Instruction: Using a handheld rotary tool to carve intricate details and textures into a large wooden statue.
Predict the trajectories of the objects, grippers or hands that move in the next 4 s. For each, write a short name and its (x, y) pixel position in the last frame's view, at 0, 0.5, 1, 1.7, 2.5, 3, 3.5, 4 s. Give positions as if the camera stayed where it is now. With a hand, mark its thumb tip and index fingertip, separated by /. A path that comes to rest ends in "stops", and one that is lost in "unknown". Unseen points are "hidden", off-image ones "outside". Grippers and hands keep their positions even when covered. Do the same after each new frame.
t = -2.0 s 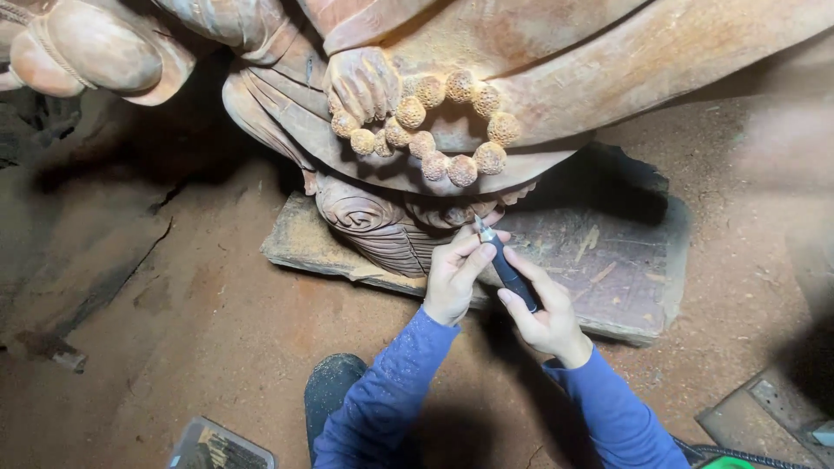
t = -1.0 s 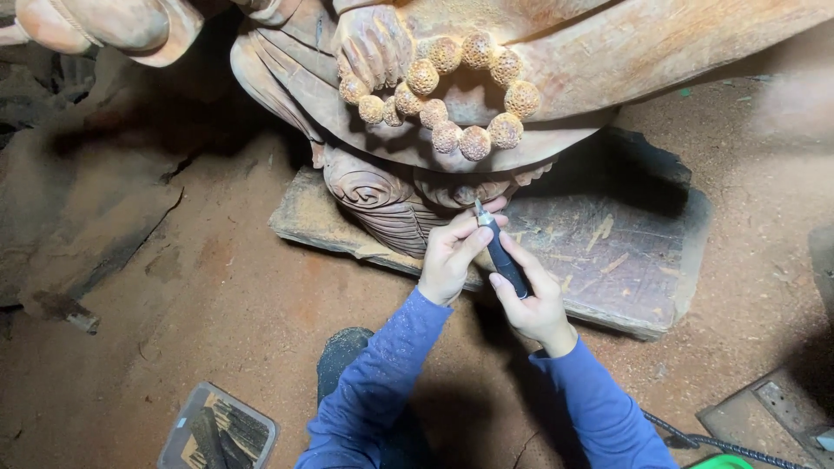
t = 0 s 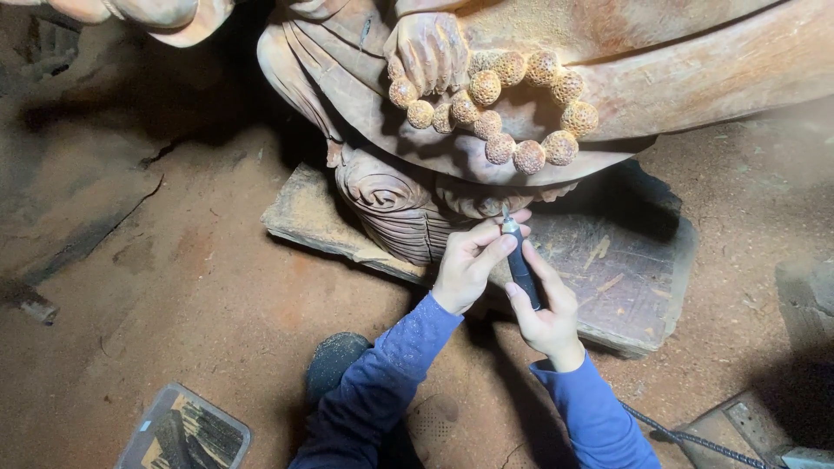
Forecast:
black handheld rotary carving tool: (519, 263) (521, 261) (536, 273) (545, 254) (537, 247) (508, 278) (525, 292) (572, 290)
left hand: (514, 237)/(528, 229) (516, 235)/(529, 226) (531, 248)/(541, 236) (531, 241)/(542, 225) (521, 221)/(534, 210) (509, 249)/(506, 270) (500, 300)/(510, 316) (440, 454)/(451, 445)
right hand: (512, 283)/(529, 245) (515, 282)/(532, 243) (528, 291)/(550, 250) (552, 281)/(544, 245) (536, 272)/(526, 228) (496, 309)/(529, 247) (511, 330)/(545, 272) (553, 321)/(598, 269)

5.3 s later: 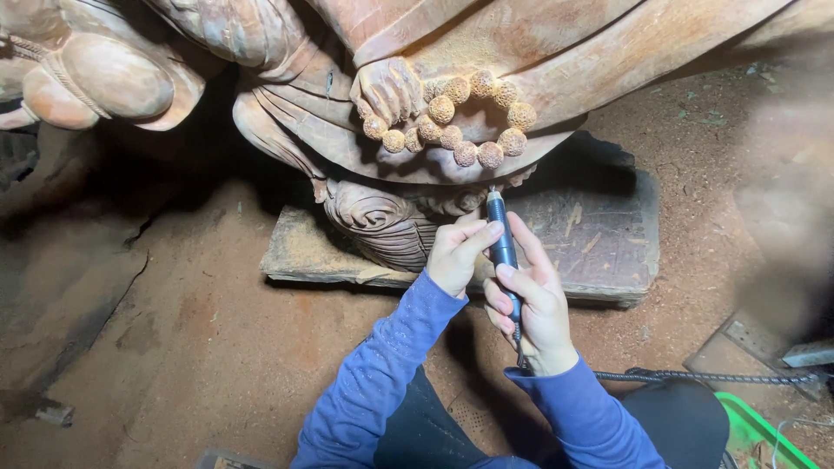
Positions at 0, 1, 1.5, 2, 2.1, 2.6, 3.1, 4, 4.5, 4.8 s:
left hand: (502, 224)/(496, 249) (506, 219)/(508, 232) stops
right hand: (502, 273)/(513, 224) (505, 255)/(519, 208) (506, 255)/(519, 208) (507, 257)/(518, 211) (505, 257)/(517, 211) (506, 256)/(516, 208) (504, 260)/(516, 215) (499, 263)/(515, 221) stops

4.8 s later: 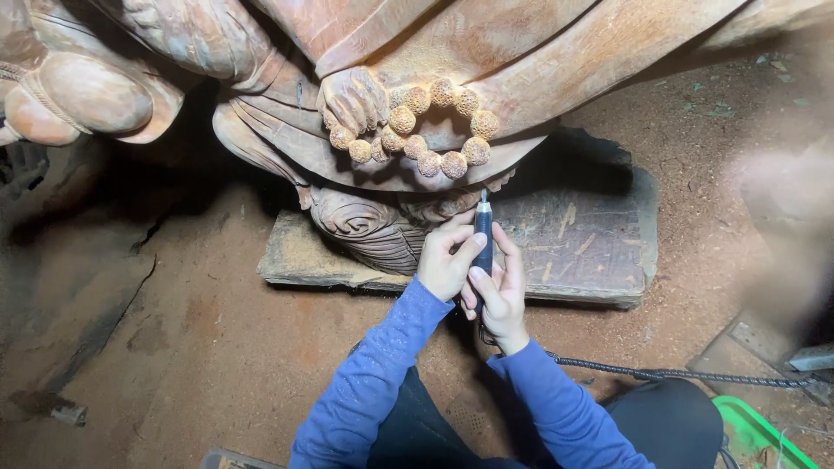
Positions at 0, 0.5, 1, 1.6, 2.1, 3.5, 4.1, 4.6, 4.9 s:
black handheld rotary carving tool: (482, 249) (496, 310) (472, 279) (460, 255) (458, 257) (469, 251) (497, 281) (508, 290) (517, 299)
left hand: (483, 234)/(491, 236) (498, 295)/(506, 296) (479, 260)/(480, 263) (474, 247)/(479, 249) (466, 241)/(470, 249) (472, 242)/(479, 231) (496, 268)/(498, 263) (504, 277)/(512, 258) (518, 284)/(529, 274)
right hand: (475, 269)/(495, 226) (493, 331)/(504, 293) (454, 300)/(490, 262) (442, 272)/(481, 237) (441, 275)/(480, 239) (456, 271)/(481, 238) (488, 291)/(508, 257) (499, 313)/(515, 270) (505, 324)/(526, 275)

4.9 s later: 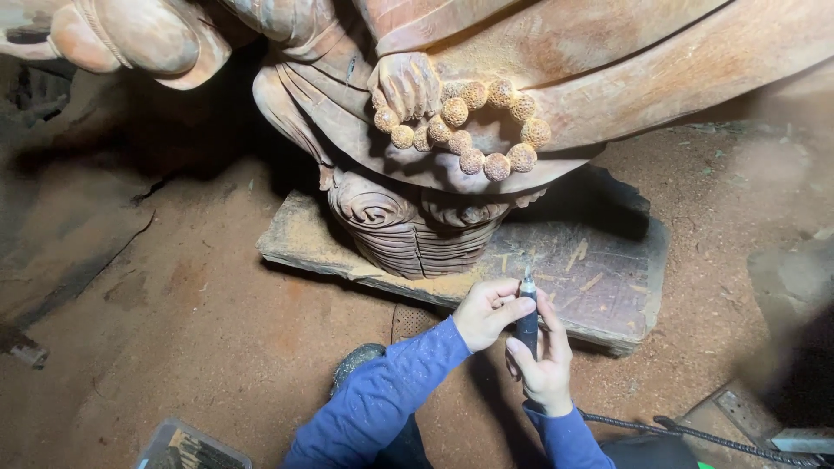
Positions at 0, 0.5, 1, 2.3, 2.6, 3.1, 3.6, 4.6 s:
black handheld rotary carving tool: (526, 319) (524, 318) (519, 268) (522, 259) (526, 259) (514, 292) (513, 262) (528, 255)
left hand: (531, 303)/(543, 295) (529, 304)/(539, 292) (516, 241)/(528, 236) (521, 228)/(528, 246) (525, 230)/(532, 244) (517, 274)/(519, 271) (499, 250)/(508, 236) (515, 246)/(522, 231)
right hand: (510, 342)/(539, 297) (511, 341)/(539, 298) (515, 305)/(539, 262) (518, 282)/(544, 234) (524, 283)/(549, 236) (504, 309)/(530, 274) (519, 280)/(508, 255) (528, 273)/(522, 247)

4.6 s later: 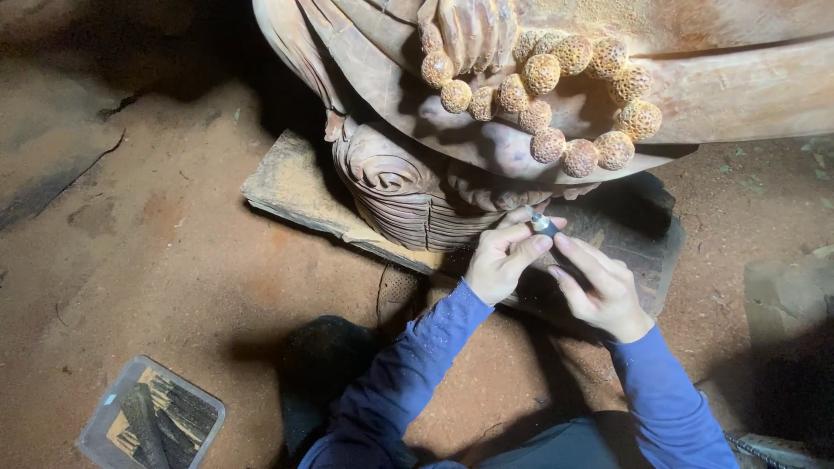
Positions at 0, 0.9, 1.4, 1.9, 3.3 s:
black handheld rotary carving tool: (560, 250) (566, 244) (566, 241) (573, 241) (503, 337)
left hand: (549, 239)/(560, 222) (557, 234)/(567, 220) (553, 234)/(565, 222) (552, 237)/(568, 227) (502, 297)/(519, 309)
right hand: (553, 268)/(554, 239) (566, 264)/(562, 237) (574, 262)/(563, 236) (587, 274)/(568, 239) outside

